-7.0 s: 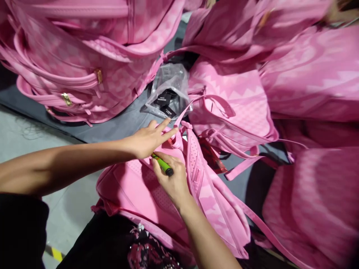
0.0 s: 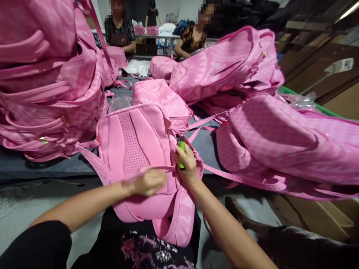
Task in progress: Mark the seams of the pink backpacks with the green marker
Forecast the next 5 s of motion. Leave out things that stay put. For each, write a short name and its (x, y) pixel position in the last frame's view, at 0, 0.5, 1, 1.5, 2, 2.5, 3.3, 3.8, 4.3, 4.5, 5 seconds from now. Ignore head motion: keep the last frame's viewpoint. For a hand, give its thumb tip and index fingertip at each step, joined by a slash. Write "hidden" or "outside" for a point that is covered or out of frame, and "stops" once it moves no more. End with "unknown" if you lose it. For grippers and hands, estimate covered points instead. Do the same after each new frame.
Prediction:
green marker: (182, 153) (182, 166) (172, 173) (171, 172) (190, 168) (171, 155) (162, 140) (164, 144) (153, 120) (180, 145) (188, 152)
pink backpack: (143, 161) (148, 162) (145, 158) (146, 162) (152, 160) (148, 162) (144, 159) (145, 162) (144, 151) (144, 152) (144, 148)
left hand: (167, 177)/(170, 175) (175, 157)/(170, 150) (173, 157)/(165, 147) (169, 155)/(163, 148) (162, 148)/(159, 144) (158, 149)/(157, 146) (154, 144)/(158, 144) (150, 124)/(146, 112) (149, 117)/(146, 109) (155, 132)/(155, 118) (168, 150)/(160, 149)
right hand: (174, 152)/(171, 143) (178, 168)/(175, 161) (170, 174)/(164, 171) (171, 173)/(164, 170) (180, 169)/(180, 160) (174, 159)/(175, 160) (161, 141)/(160, 143) (159, 151)/(160, 149) (144, 111)/(144, 116) (172, 133)/(169, 135) (174, 144)/(175, 149)

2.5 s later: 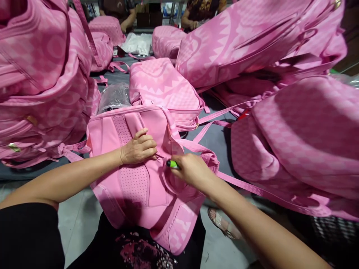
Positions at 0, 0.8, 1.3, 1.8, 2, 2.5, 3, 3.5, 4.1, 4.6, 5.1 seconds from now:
green marker: (173, 164) (162, 143) (164, 153) (149, 125) (185, 164) (195, 168) (187, 161) (189, 160) (183, 158) (192, 170) (180, 199)
pink backpack: (145, 172) (140, 166) (140, 176) (137, 164) (138, 165) (139, 158) (136, 154) (137, 155) (135, 163) (140, 177) (160, 208)
left hand: (157, 158)/(155, 153) (153, 150)/(157, 149) (147, 126)/(142, 109) (144, 117)/(143, 105) (152, 140)/(152, 120) (168, 162)/(159, 158) (166, 156)/(160, 159) (166, 154)/(159, 159) (163, 156)/(158, 158) (151, 154)/(144, 150) (148, 187)/(149, 183)
right hand: (176, 170)/(177, 171) (161, 145)/(160, 147) (157, 161)/(158, 160) (136, 113)/(136, 118) (175, 149)/(170, 145) (176, 156)/(178, 161) (170, 154)/(172, 159) (169, 154)/(171, 158) (167, 155)/(168, 158) (173, 163)/(170, 162) (161, 190)/(151, 177)

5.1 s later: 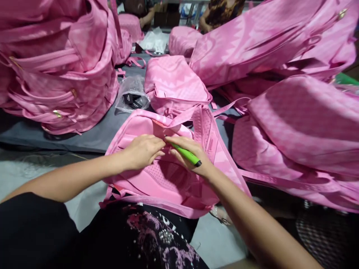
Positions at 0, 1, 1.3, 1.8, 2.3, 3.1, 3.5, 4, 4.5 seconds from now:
green marker: (186, 154) (180, 142) (177, 144) (173, 143) (170, 143) (166, 147) (165, 142) (163, 140) (149, 137)
pink backpack: (168, 164) (166, 157) (164, 155) (165, 151) (165, 150) (163, 162) (168, 164) (171, 158) (169, 155)
left hand: (160, 151)/(160, 150) (163, 132)/(176, 114) (162, 130)/(173, 114) (161, 130)/(172, 115) (166, 130)/(173, 116) (147, 139)/(161, 110) (148, 132)/(162, 112) (142, 129)/(162, 114) (138, 127)/(150, 106)
right hand: (172, 149)/(165, 138) (169, 144)/(166, 141) (171, 143)/(167, 142) (165, 142)/(163, 140) (163, 140)/(160, 137) (161, 141)/(159, 142) (159, 141)/(157, 140) (156, 139)/(154, 135) (146, 136)/(144, 133)

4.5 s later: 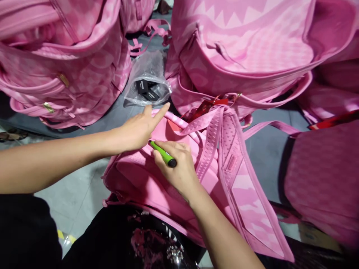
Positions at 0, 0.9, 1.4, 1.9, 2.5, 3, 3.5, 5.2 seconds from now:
green marker: (163, 154) (164, 152) (156, 97) hidden hidden (175, 115) (147, 149) hidden
pink backpack: (188, 183) (187, 183) (167, 177) (154, 167) (156, 167) (163, 175) (168, 177) hidden
small black tag: hidden hidden hidden hidden (154, 102) (152, 121) (140, 148) hidden
left hand: (149, 132)/(170, 104) (148, 130)/(168, 108) (129, 136)/(153, 112) (127, 134)/(149, 108) (130, 130)/(148, 107) (136, 134)/(148, 103) (126, 156)/(123, 130) unknown
right hand: (159, 153)/(156, 145) (158, 151)/(154, 147) (154, 99)/(157, 100) (152, 104)/(155, 102) (151, 103)/(154, 100) (157, 115)/(157, 112) (145, 154)/(144, 154) unknown

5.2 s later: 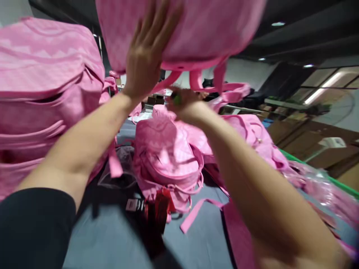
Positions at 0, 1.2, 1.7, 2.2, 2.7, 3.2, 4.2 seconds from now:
green marker: (176, 98) (211, 180) hidden outside outside outside (162, 249)
pink backpack: (179, 34) hidden hidden (113, 147) stops
pink backpack: (165, 149) (168, 144) (217, 137) (149, 216) (118, 252) (113, 246) (112, 233)
left hand: (157, 65)/(163, 42) (160, 105)/(151, 104) (82, 149)/(104, 159) unknown
right hand: (171, 111)/(167, 95) (202, 175)/(200, 172) unknown

